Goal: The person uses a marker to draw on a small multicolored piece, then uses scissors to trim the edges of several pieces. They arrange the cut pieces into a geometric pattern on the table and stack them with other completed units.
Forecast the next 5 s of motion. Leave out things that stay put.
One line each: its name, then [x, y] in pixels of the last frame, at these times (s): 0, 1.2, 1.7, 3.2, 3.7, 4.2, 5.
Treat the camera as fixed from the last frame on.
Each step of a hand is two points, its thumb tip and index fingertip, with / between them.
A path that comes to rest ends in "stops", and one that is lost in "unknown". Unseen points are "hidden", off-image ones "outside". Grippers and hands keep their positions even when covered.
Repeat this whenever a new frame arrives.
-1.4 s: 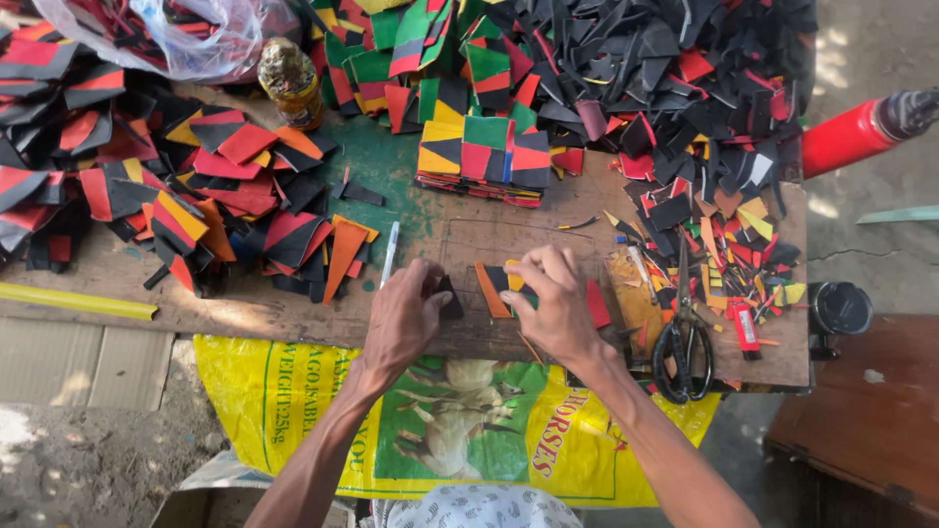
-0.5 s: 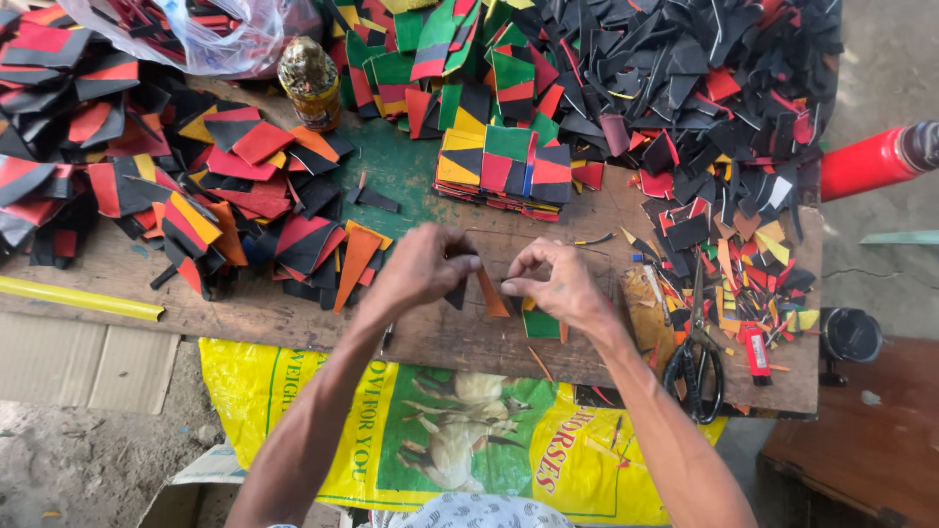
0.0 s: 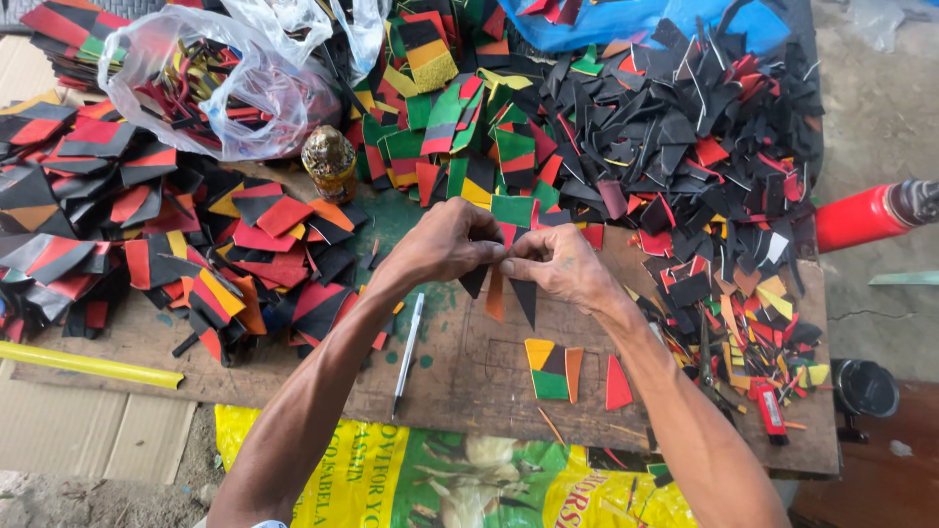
black and orange patchwork piece: [496, 292] [484, 227] [482, 225] [486, 227] [485, 228] [492, 231] [492, 231]
yellow, black and green patchwork piece: [547, 370] [547, 370] [547, 370] [547, 370] [547, 370] [554, 366] [539, 229]
narrow orange strip: [574, 373] [574, 373] [574, 373] [574, 373] [574, 373] [574, 373] [587, 255]
left hand: [498, 252]/[495, 243] [466, 210]/[456, 195] [460, 222]/[452, 193] [469, 259]/[475, 224] [472, 260]/[475, 228] [532, 364]/[540, 327] [534, 197]/[539, 190]
right hand: [503, 268]/[504, 262] [487, 207]/[496, 205] [510, 199]/[506, 192] [506, 261]/[498, 221] [502, 262]/[493, 231] [592, 358]/[594, 330] [609, 239]/[606, 229]

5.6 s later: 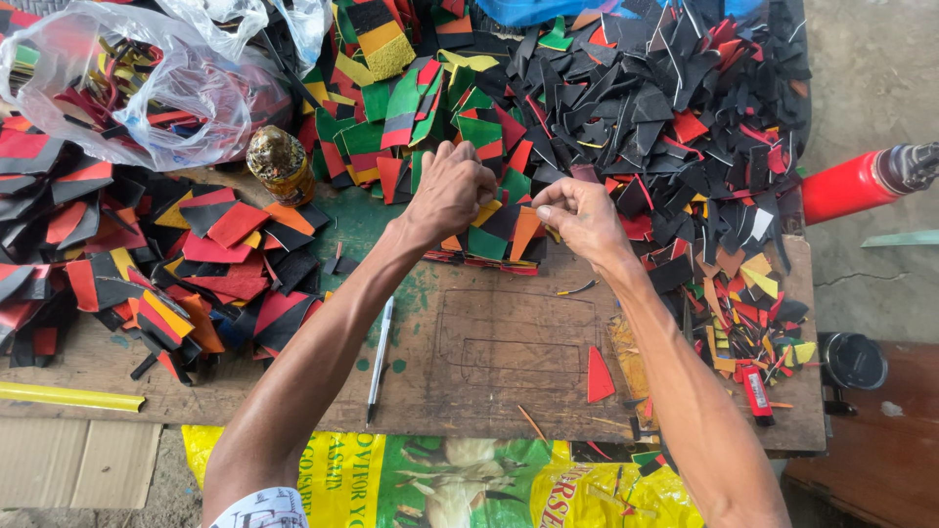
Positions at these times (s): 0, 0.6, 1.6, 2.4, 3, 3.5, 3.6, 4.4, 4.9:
left hand: [476, 200]/[488, 197] [485, 193]/[488, 189] [437, 249]/[447, 185] [441, 258]/[440, 170] [412, 265]/[412, 183] [412, 260]/[415, 213] [417, 259]/[416, 211] [483, 266]/[500, 193] [479, 269]/[499, 192]
right hand: [539, 211]/[536, 205] [532, 209]/[532, 204] [520, 248]/[520, 214] [466, 262]/[445, 205] [459, 261]/[445, 203] [449, 261]/[439, 214] [451, 256]/[442, 211] [522, 251]/[529, 221] [506, 273]/[522, 214]

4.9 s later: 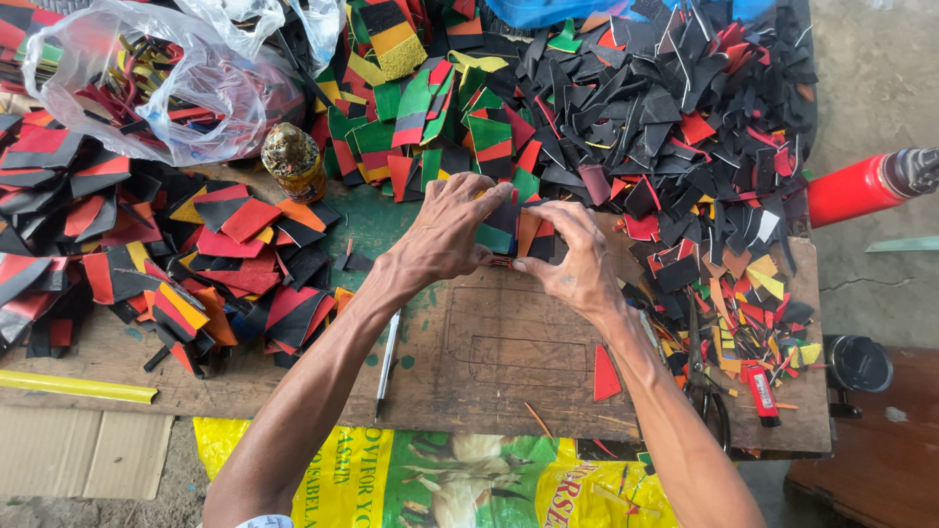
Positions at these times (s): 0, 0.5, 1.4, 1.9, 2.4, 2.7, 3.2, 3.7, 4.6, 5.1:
red tapered piece: [606, 375] [606, 375] [606, 375] [606, 375] [598, 371] [570, 240] [537, 233] stops
left hand: [486, 263]/[508, 187] [487, 264]/[507, 192] [502, 263]/[524, 203] [507, 265]/[538, 203] [506, 258]/[541, 204] [508, 257]/[541, 203] [513, 259]/[542, 201] [511, 262]/[541, 199] [444, 242]/[452, 174] [438, 255]/[436, 180]
right hand: [513, 268]/[531, 209] [513, 268]/[529, 201] [568, 245]/[572, 220] [611, 378]/[620, 353] [589, 384]/[598, 359] [581, 257]/[575, 248] [545, 230]/[554, 226] [545, 241]/[560, 209] [512, 259]/[526, 199] [479, 263]/[473, 183]

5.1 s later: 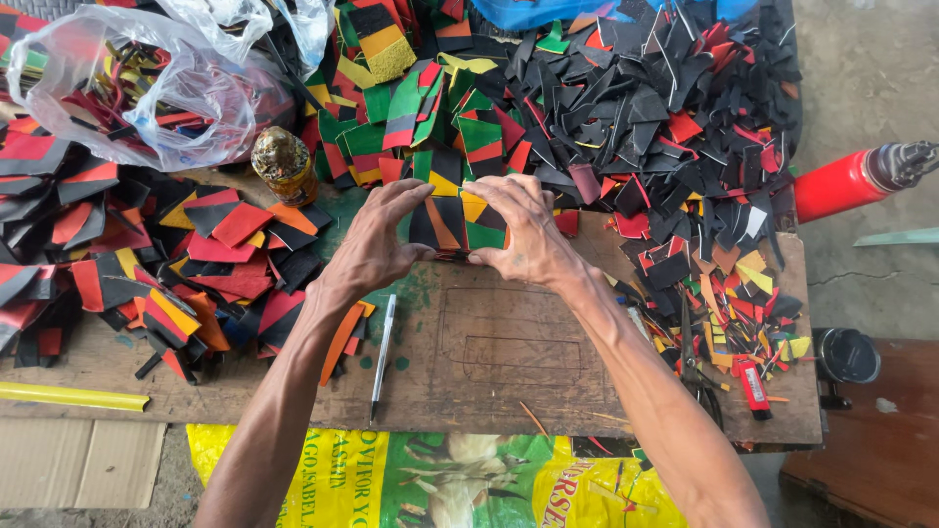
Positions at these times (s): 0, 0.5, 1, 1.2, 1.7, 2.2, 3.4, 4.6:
black square with red triangle: hidden hidden hidden hidden hidden hidden [525, 390] [538, 370]
left hand: [432, 259]/[428, 185] [421, 257]/[418, 191] [435, 257]/[429, 184] [449, 252]/[446, 183] [392, 331]/[385, 335] [309, 382]/[298, 374] [488, 390]/[484, 377] [489, 356]/[485, 363]
right hand: [473, 266]/[465, 187] [454, 261]/[435, 191] [490, 263]/[482, 181] [489, 260]/[487, 182] [549, 353]/[549, 342] [535, 389]/[535, 384] [564, 410]/[563, 399] [565, 393]/[572, 377]

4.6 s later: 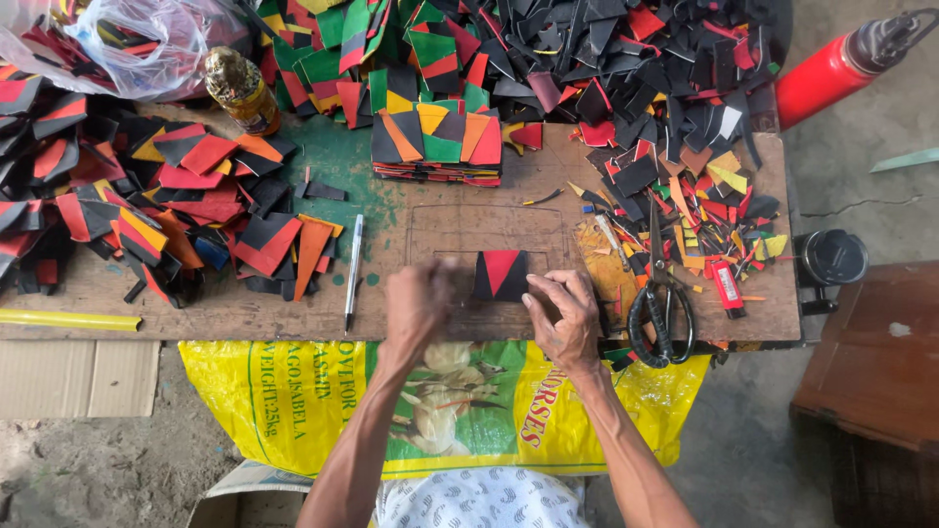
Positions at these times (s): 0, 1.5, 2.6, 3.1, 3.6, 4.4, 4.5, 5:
black square with red triangle: [500, 274] [503, 271] [507, 273] [525, 271] [524, 265] [535, 266] stops
left hand: [454, 267]/[454, 277] [489, 238]/[510, 223] [501, 251]/[519, 236] [514, 288]/[518, 227] [498, 300]/[500, 239] [508, 295]/[514, 253] [507, 296]/[514, 247] [517, 266]/[525, 234]
right hand: [529, 297]/[533, 279] [562, 279]/[558, 264] [572, 282]/[569, 266] [566, 288]/[564, 270] [568, 290]/[567, 280] [553, 298]/[552, 273] [566, 299]/[565, 277] [665, 336]/[688, 300]

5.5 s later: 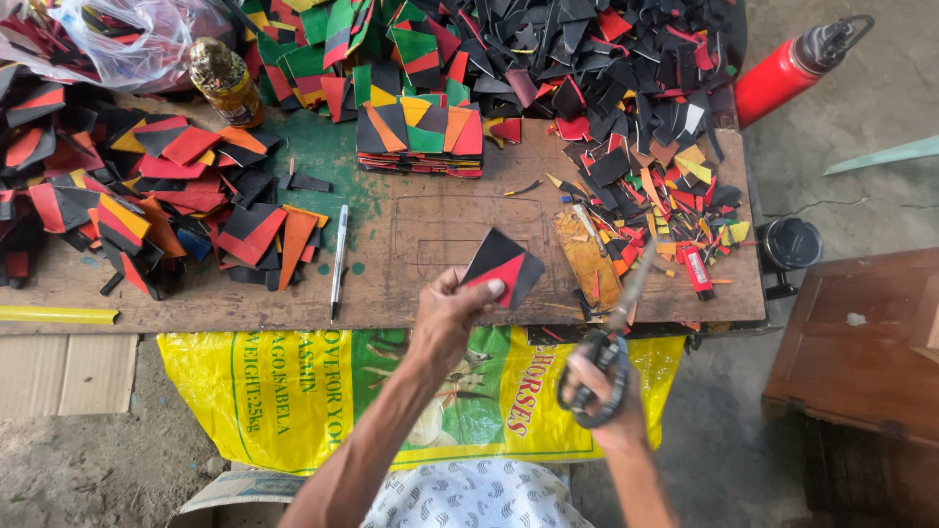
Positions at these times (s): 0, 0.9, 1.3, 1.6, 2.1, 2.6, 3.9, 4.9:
black square with red triangle: [502, 271] [446, 254] [450, 252] [447, 254] [447, 256] [445, 258] [450, 263] [459, 278]
black-handled scissors: [613, 337] [528, 340] [497, 367] [494, 353] [493, 347] [495, 348] [501, 353] [503, 356]
left hand: [494, 287]/[481, 280] [469, 268]/[454, 235] [472, 270]/[457, 231] [468, 271]/[454, 231] [471, 274]/[454, 233] [468, 275]/[452, 234] [471, 277]/[454, 238] [480, 290]/[470, 247]
right hand: [575, 363]/[583, 353] [492, 377]/[512, 371] [464, 401]/[487, 381] [456, 381]/[482, 359] [458, 369]/[484, 360] [469, 367]/[487, 369] [487, 374]/[493, 376] [478, 370]/[491, 377]

